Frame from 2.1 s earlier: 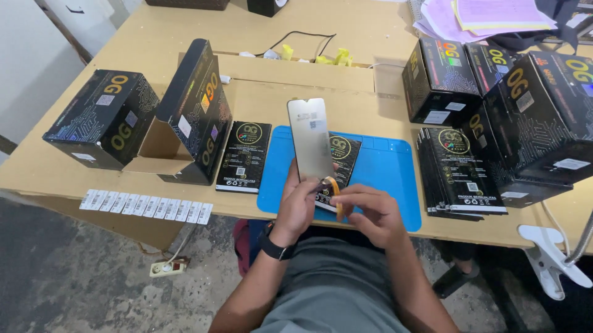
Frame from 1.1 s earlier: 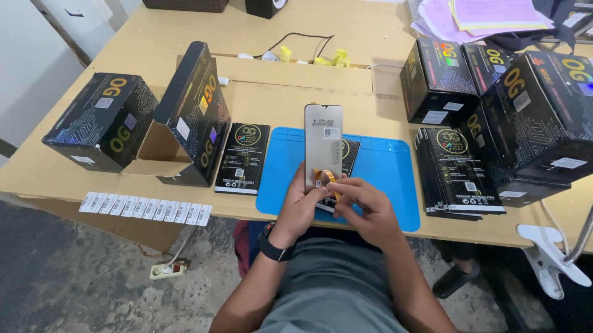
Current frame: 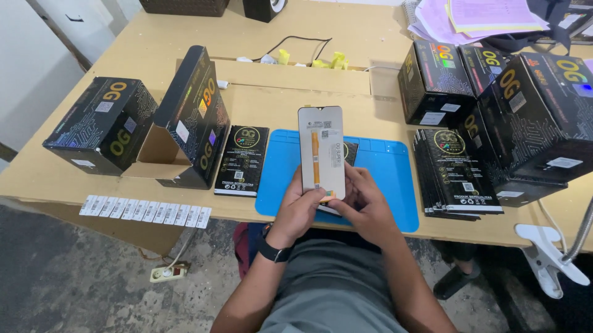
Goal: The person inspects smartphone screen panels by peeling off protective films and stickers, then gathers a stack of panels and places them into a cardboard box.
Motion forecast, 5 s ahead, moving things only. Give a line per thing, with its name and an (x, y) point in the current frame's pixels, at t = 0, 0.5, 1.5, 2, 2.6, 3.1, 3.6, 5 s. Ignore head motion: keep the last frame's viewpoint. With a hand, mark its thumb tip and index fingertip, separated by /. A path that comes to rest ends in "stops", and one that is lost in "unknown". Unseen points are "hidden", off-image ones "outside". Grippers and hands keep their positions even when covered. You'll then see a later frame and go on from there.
smartphone screen panel with orange flex cable: (322, 153) (323, 152) (318, 156) (329, 169) (360, 197) (371, 207) (368, 191) (372, 194)
left hand: (323, 188)/(320, 155) (323, 186)/(327, 159) (331, 190)/(322, 156) (339, 211)/(337, 184) (342, 237)/(356, 190) (345, 245)/(365, 199) (347, 227)/(357, 184) (361, 245)/(367, 238)
right hand: (332, 202)/(346, 158) (342, 199)/(344, 166) (339, 201)/(352, 167) (354, 216)/(355, 211) (387, 193)/(386, 191) (420, 187)/(410, 175) (407, 182)/(400, 153) (366, 196)/(368, 160)

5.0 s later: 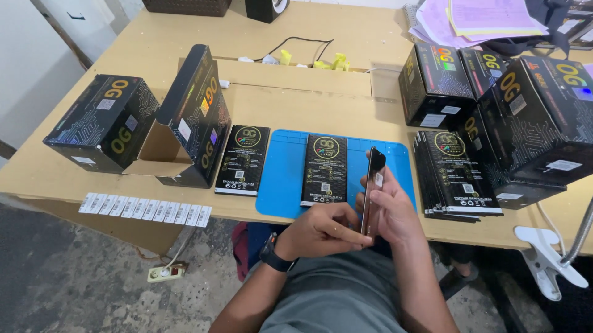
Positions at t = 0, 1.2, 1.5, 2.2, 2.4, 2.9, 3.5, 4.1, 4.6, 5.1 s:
smartphone screen panel with orange flex cable: (373, 194) (358, 224) (379, 193) (378, 187) (356, 169) (351, 174) (345, 164) (344, 159) (351, 171) (347, 172)
clear protective film with OG logo: hidden hidden hidden hidden hidden (351, 174) (342, 167) (323, 234) (357, 211) (348, 210)
left hand: (363, 246)/(369, 238) (332, 206)/(332, 193) (356, 228)/(365, 207) (331, 197)/(342, 199) (313, 191)/(314, 190) (317, 204)/(316, 191) (317, 203)/(315, 181) (312, 198)/(293, 196) (313, 205)/(314, 180) (305, 196)/(303, 165)
right hand: (367, 196)/(370, 161) (345, 233)/(342, 178) (372, 193)/(383, 180) (438, 187)/(409, 148) (416, 180)/(404, 163) (406, 170)/(409, 168) (335, 189)/(334, 192) (351, 276)/(345, 273) (415, 206)/(410, 209) (399, 208)/(398, 210)

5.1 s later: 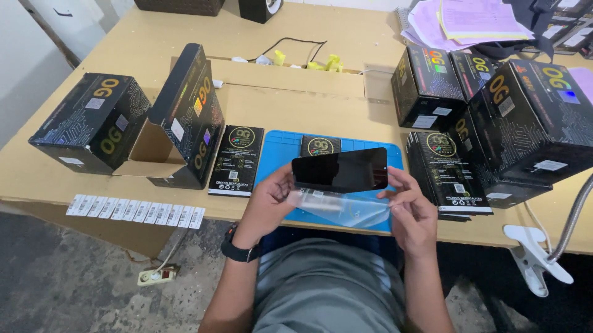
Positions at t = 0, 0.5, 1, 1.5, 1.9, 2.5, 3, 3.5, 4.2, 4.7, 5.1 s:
smartphone screen panel with orange flex cable: (340, 171) (338, 168) (339, 168) (339, 168) (338, 169) (338, 171) (338, 170) (339, 172) (338, 179) (332, 187) (332, 191)
clear protective film with OG logo: (341, 208) (337, 208) (336, 208) (336, 209) (336, 209) (337, 210) (338, 207) (343, 199) (338, 183) (332, 188) (332, 190)
left hand: (297, 195)/(296, 164) (294, 189)/(288, 152) (292, 187)/(287, 153) (290, 187)/(284, 156) (293, 191)/(286, 160) (293, 195)/(286, 166) (295, 191)/(287, 155) (295, 189)/(289, 156) (292, 194)/(297, 159) (288, 201)/(300, 173) (289, 197)/(300, 174)
right hand: (392, 206)/(390, 208) (384, 206)/(384, 209) (382, 207)/(383, 210) (383, 207)/(383, 210) (383, 205)/(382, 209) (384, 204)/(384, 208) (388, 202)/(386, 206) (391, 202)/(388, 204) (390, 198)/(393, 185) (379, 205)/(380, 198) (381, 207)/(382, 204)

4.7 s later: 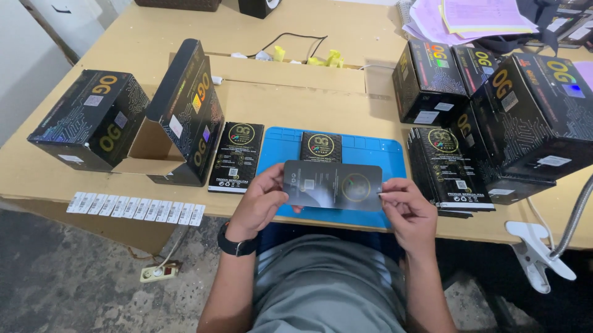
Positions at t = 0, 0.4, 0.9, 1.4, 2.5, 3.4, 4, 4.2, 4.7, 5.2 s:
smartphone screen panel with orange flex cable: (333, 184) (333, 188) (336, 195) (340, 202) (342, 207) (345, 201) (325, 158) (326, 156) (326, 158) (323, 154)
clear protective film with OG logo: (333, 186) (333, 188) (337, 191) (341, 194) (345, 194) (351, 199) (325, 157) (327, 154) (326, 157) (323, 152)
left hand: (288, 199)/(300, 170) (289, 195)/(300, 172) (294, 187)/(303, 175) (289, 189)/(297, 184) (298, 193)/(304, 192) (302, 191)/(309, 188) (298, 186)/(295, 172) (301, 185)/(295, 172) (296, 189)/(290, 173) (309, 199)/(299, 164)
right hand: (380, 202)/(381, 195) (382, 205)/(383, 201) (390, 202)/(391, 204) (396, 197)/(396, 200) (399, 193)/(399, 195) (408, 207)/(408, 210) (339, 219)/(336, 184) (304, 230)/(296, 182) (376, 168)/(383, 135) (316, 197)/(313, 178)

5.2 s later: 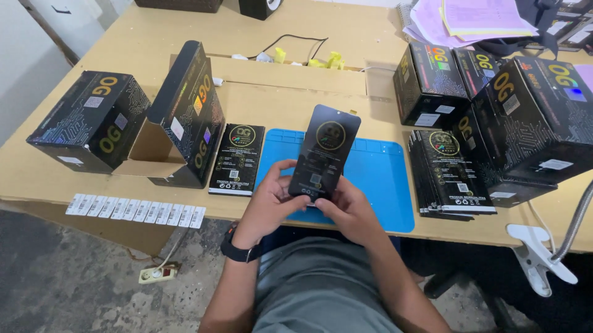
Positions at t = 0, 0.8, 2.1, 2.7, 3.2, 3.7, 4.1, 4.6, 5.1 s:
smartphone screen panel with orange flex cable: (324, 155) (330, 172) (306, 156) (298, 162) (303, 164) (303, 165) (305, 167) stops
clear protective film with OG logo: (324, 154) (330, 172) hidden hidden hidden hidden hidden hidden hidden
white barcode sticker: (197, 217) (197, 217) (197, 217) (197, 217) (197, 217) (184, 214) (294, 183) (313, 170) (310, 170)
left hand: (310, 201)/(300, 166) (316, 210)/(313, 197) (306, 189)/(310, 159) (294, 209)/(298, 164) (295, 205)/(301, 165) (288, 210)/(304, 165) (291, 212)/(303, 169) (289, 214)/(310, 177) (296, 213)/(312, 182)
right hand: (317, 199)/(314, 180) (336, 195)/(332, 204) (313, 211)/(317, 169) (332, 202)/(317, 195) (199, 263)/(194, 219) (193, 242)/(184, 218) (293, 189)/(297, 177) (313, 167)/(332, 181) (304, 166)/(325, 185)

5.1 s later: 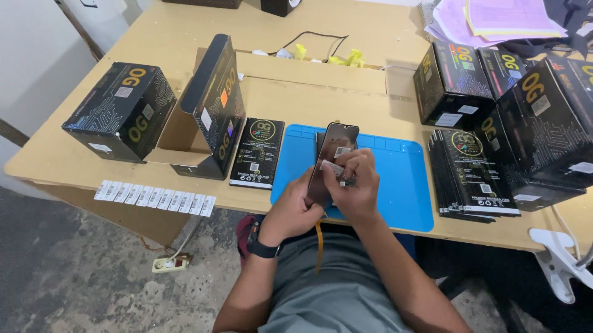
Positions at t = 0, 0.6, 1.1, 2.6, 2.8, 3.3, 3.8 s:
smartphone screen panel with orange flex cable: (331, 164) (311, 156) (278, 143) (328, 152) stops
white barcode sticker: (331, 167) (309, 156) (277, 147) (322, 153) stops
left hand: (316, 209)/(334, 179) (303, 202)/(313, 160) (299, 175)/(283, 144) (324, 203)/(327, 159) (324, 203)/(328, 160) (326, 203)/(333, 161) (323, 201)/(333, 161)
right hand: (327, 162)/(348, 182) (332, 164)/(352, 177) (374, 184)/(339, 175) (350, 189)/(344, 187) stops

